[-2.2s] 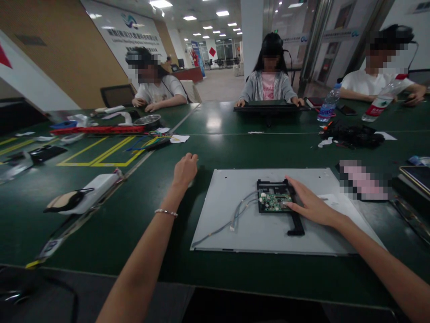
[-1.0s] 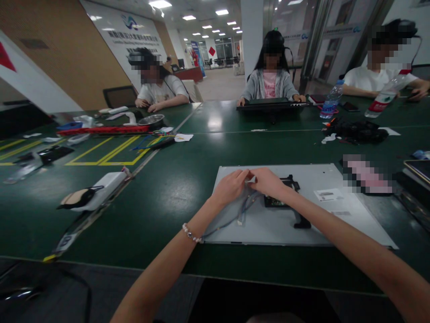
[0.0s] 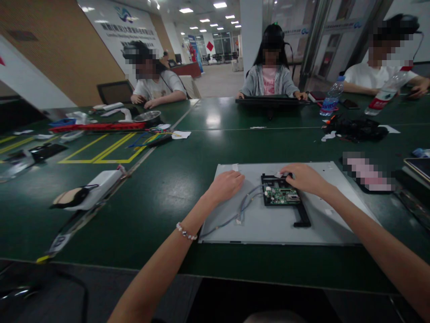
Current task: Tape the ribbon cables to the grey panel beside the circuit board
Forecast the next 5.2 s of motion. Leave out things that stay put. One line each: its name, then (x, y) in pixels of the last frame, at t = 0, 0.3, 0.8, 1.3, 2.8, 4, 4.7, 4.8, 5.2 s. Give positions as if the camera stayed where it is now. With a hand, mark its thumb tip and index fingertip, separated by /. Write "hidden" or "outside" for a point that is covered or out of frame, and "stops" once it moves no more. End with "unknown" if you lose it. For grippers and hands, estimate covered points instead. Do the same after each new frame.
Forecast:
long white tape strip: (235, 168) (235, 168) (235, 167) (236, 168) (237, 174) (248, 196) (247, 198) (247, 199) (248, 201)
left hand: (242, 182)/(241, 183) (244, 183)/(242, 183) (242, 182)/(241, 183) (242, 182)/(241, 183) (230, 171)/(235, 161) (241, 185)/(241, 186) (239, 192)/(245, 187) (240, 193)/(246, 194) (244, 199)/(246, 198)
right hand: (286, 177)/(279, 176) (280, 177)/(279, 179) (286, 176)/(281, 177) (285, 178)/(280, 178) (283, 176)/(280, 175) (261, 209)/(249, 202) (258, 213)/(251, 214) (258, 213)/(252, 214) (255, 222)/(250, 220)

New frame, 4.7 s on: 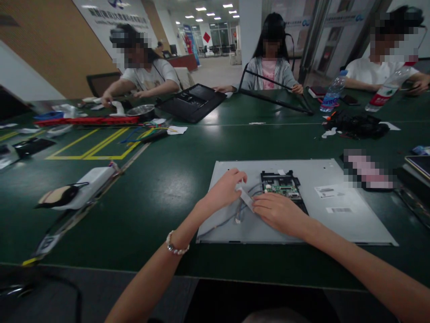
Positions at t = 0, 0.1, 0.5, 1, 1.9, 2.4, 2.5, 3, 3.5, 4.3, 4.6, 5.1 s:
grey metal panel: (289, 201) (289, 201) (289, 201) (289, 201) (280, 200) (264, 199) (262, 199) (246, 198) (218, 199) (196, 193) (181, 188) (175, 184)
circuit board in black bracket: (280, 188) (280, 188) (280, 188) (280, 188) (273, 188) (258, 187) (255, 187) (238, 187) (210, 187) (183, 184) (168, 181) (162, 177)
short white tape piece: (282, 171) (282, 171) (282, 171) (282, 171) (275, 172) (261, 170) (258, 170) (244, 170) (222, 171) (200, 168) (187, 165) (181, 161)
long white tape strip: (247, 197) (247, 198) (248, 201) (251, 205) (241, 200) (226, 198) (224, 198) (208, 197) (179, 196) (158, 190) (145, 187) (140, 183)
left hand: (238, 191)/(245, 186) (240, 192)/(246, 193) (244, 199)/(246, 198) (253, 201)/(245, 195) (232, 179)/(226, 168) (222, 173)/(214, 163) (221, 172)/(212, 162) (207, 162)/(196, 153) (260, 202)/(257, 185) (241, 187)/(237, 176) (226, 180)/(222, 175) (209, 173)/(203, 161)
right hand: (258, 213)/(252, 214) (259, 214)/(252, 214) (256, 222)/(250, 220) (297, 188)/(287, 180) (313, 190)/(312, 176) (316, 184)/(317, 175) (315, 186)/(314, 179) (299, 192)/(294, 184) (282, 240)/(266, 205) (246, 241)/(233, 206) (222, 234)/(215, 202) (211, 226)/(207, 197)

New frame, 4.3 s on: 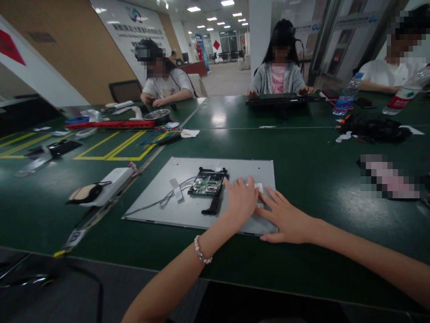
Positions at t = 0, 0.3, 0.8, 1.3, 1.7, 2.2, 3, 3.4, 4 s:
grey metal panel: (212, 193) (197, 188) (192, 184) stops
circuit board in black bracket: (207, 183) (193, 180) (189, 176) (194, 160) stops
short white tape piece: (218, 169) (205, 166) (201, 162) hidden hidden hidden (166, 147) hidden hidden
long white tape strip: (177, 189) (164, 185) (160, 181) (191, 149) stops
left hand: (257, 188)/(252, 177) (242, 181)/(236, 176) (225, 174)/(219, 162) (200, 169)/(191, 168) (197, 160)/(190, 159) (182, 157)/(172, 156) (160, 151)/(157, 152) (188, 150)/(191, 152) (163, 163)/(154, 160)
right hand: (264, 243)/(250, 207) (240, 234)/(231, 203) (229, 226)/(223, 197) (230, 224)/(225, 197) unknown

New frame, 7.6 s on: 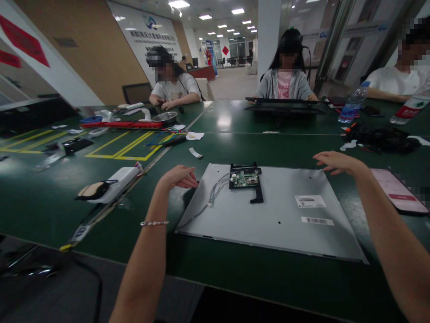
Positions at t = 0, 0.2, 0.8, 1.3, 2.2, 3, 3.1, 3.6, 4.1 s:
grey metal panel: (267, 206) (275, 207) (281, 210) (295, 212) (310, 213) (314, 212) stops
circuit board in black bracket: (244, 179) (252, 180) (256, 180) (267, 182) (275, 182) (279, 181) (279, 181) (280, 181) (292, 188)
right hand: (315, 156)/(314, 158) (320, 158)/(319, 158) (362, 177)/(353, 173) (377, 178)/(368, 172) (372, 181)/(370, 172) (360, 187)/(364, 174) (359, 189)/(363, 175) (355, 192)/(358, 177) (356, 193)/(357, 178)

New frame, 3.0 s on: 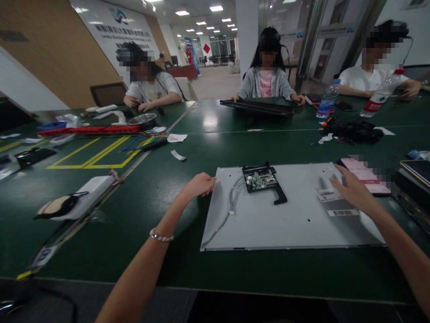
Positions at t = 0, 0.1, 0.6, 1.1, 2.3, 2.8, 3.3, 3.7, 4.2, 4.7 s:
circuit board in black bracket: (260, 179) (260, 179) (261, 178) (271, 184) (281, 191) stops
short white tape piece: hidden hidden hidden hidden hidden hidden hidden (185, 157) (183, 158) (201, 156)
left hand: (217, 179)/(211, 190) (215, 175)/(211, 185) (253, 194)/(251, 161) (264, 200)/(265, 166) (274, 208)/(271, 173) (274, 208)/(270, 172) (197, 159)/(195, 151) (182, 160)/(184, 161) (182, 165)/(180, 168) (186, 159)/(183, 161)
right hand: (331, 178)/(334, 166) (330, 180)/(334, 167) (327, 183)/(329, 169) (328, 184)/(328, 170) (323, 186)/(325, 170) (320, 188)/(322, 174) (311, 193)/(308, 180) unknown

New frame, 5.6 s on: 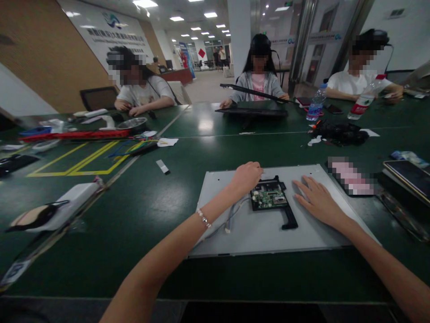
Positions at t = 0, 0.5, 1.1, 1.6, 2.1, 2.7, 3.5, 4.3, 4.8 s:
short white tape piece: (261, 170) hidden hidden hidden hidden (272, 179) stops
long white tape strip: (163, 166) (163, 166) (163, 166) (163, 166) (163, 166) (163, 166) (163, 166) (183, 166) (234, 202)
left hand: (260, 175)/(259, 177) (269, 178)/(268, 180) (268, 179)/(267, 182) (269, 180)/(269, 182) (270, 181)/(272, 182) (272, 180)/(273, 181) (183, 163)/(184, 157) (183, 167)/(187, 164) (237, 217)/(244, 217)

